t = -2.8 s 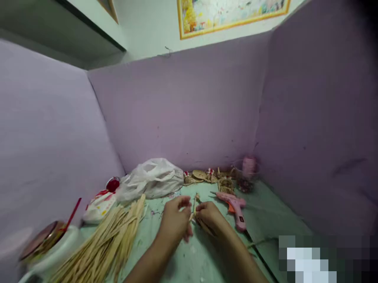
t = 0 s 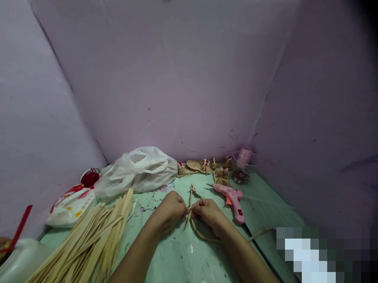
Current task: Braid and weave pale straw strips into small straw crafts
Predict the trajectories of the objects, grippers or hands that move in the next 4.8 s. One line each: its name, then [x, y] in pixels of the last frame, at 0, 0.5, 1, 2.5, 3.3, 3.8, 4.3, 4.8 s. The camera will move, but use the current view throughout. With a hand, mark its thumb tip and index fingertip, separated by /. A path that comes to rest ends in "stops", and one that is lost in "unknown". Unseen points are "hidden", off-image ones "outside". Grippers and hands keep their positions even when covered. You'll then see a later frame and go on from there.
left hand: [185, 213]/[186, 215] [192, 207]/[190, 211] [198, 209]/[194, 216] [190, 218]/[190, 221] [191, 204]/[192, 203] [201, 207]/[198, 212] [194, 216]/[193, 218] [193, 213]/[190, 216]
right hand: [194, 211]/[192, 215] [195, 210]/[195, 211] [195, 212]/[196, 216] [192, 212]/[193, 217] [196, 215]/[196, 213] [197, 212]/[198, 213] [202, 216]/[199, 217] [191, 226]/[191, 226]

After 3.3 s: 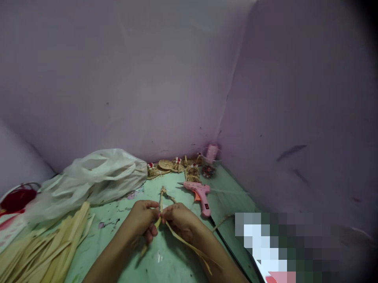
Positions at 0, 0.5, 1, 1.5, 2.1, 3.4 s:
braided straw cord: [161, 208] [165, 208] [165, 211] [163, 208] [162, 213] [161, 218]
left hand: [160, 209]/[162, 207] [170, 211]/[167, 217] [164, 222]/[162, 224] [161, 219]/[158, 223] [160, 225]/[164, 226] [92, 242]/[94, 249]
right hand: [165, 220]/[165, 218] [165, 217]/[166, 218] [172, 220]/[169, 221] [158, 235]/[158, 234] [165, 221]/[166, 226] [162, 223]/[164, 228]

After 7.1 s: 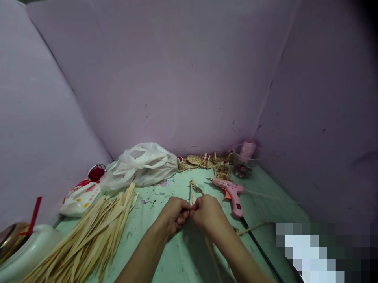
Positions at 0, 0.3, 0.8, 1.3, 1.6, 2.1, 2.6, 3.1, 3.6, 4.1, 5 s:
left hand: [190, 210]/[187, 213] [192, 211]/[187, 211] [190, 213]/[191, 215] [190, 221]/[191, 221] [193, 213]/[191, 219] [190, 216]/[191, 219] [191, 216]/[189, 220] [189, 217]/[187, 217] [185, 220]/[186, 222] [194, 218]/[193, 224] [191, 220]/[193, 223]
right hand: [193, 214]/[192, 213] [198, 211]/[196, 215] [193, 214]/[193, 216] [193, 214]/[193, 215] [195, 213]/[197, 215] [195, 211]/[194, 215] [197, 216]/[196, 220] [197, 203]/[196, 212] [193, 219]/[192, 221] [195, 219]/[195, 219] [201, 216]/[199, 219]

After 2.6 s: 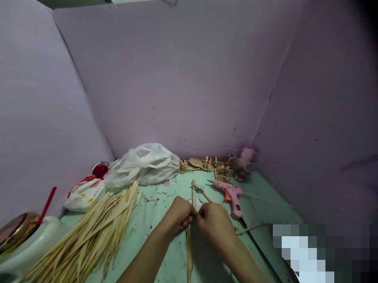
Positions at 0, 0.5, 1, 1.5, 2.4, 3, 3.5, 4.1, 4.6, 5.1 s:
left hand: [194, 214]/[192, 217] [192, 215]/[190, 215] [188, 218]/[188, 220] [197, 216]/[196, 221] [193, 218]/[196, 221] [193, 216]/[192, 217] [191, 220]/[189, 225] [197, 216]/[194, 224] [197, 216]/[198, 221] [194, 220]/[190, 218]
right hand: [200, 215]/[198, 219] [200, 203]/[198, 211] [195, 217]/[195, 219] [197, 217]/[198, 217] [202, 215]/[200, 218] [198, 206]/[198, 212] [196, 218]/[196, 220] [197, 218]/[198, 219] [196, 217]/[197, 219] [199, 219]/[198, 223]

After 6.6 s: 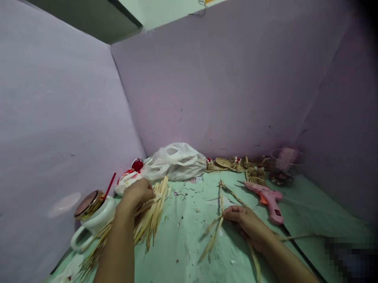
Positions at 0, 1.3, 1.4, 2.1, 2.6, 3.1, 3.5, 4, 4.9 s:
pale straw strip: [148, 204] [200, 243] [199, 243] [203, 244] [227, 246] [245, 254] [252, 258] hidden hidden
left hand: [151, 196]/[151, 195] [224, 217]/[220, 219] [221, 218]/[220, 216] [220, 215]/[218, 216] [225, 215]/[221, 211] [228, 218]/[221, 215] [227, 217]/[226, 219] [227, 219]/[225, 218] [220, 216]/[220, 218]
right hand: [223, 213]/[226, 217] [225, 215]/[225, 215] [225, 215]/[225, 215] [225, 215]/[225, 216] [227, 214]/[227, 213] [229, 216]/[229, 217] [229, 217]/[229, 217] [234, 219]/[234, 221] [222, 216]/[222, 221]

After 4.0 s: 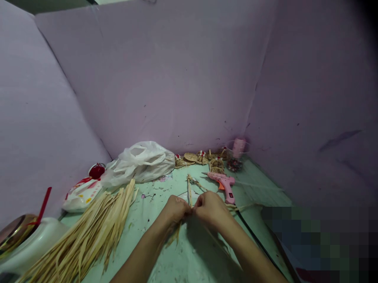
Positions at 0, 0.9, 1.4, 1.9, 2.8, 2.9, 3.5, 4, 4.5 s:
left hand: [189, 213]/[187, 213] [182, 212]/[183, 213] [184, 220]/[184, 221] [185, 208]/[188, 214] [186, 217]/[180, 216] [184, 218]/[184, 219] [182, 219]/[183, 223] [195, 234]/[196, 234] [190, 214]/[195, 221]
right hand: [196, 211]/[196, 213] [184, 211]/[184, 215] [185, 213]/[185, 215] [186, 209]/[189, 216] [189, 224]/[186, 230] [186, 224]/[184, 231] [187, 216]/[188, 219] [190, 217]/[191, 216] [188, 212]/[192, 218]

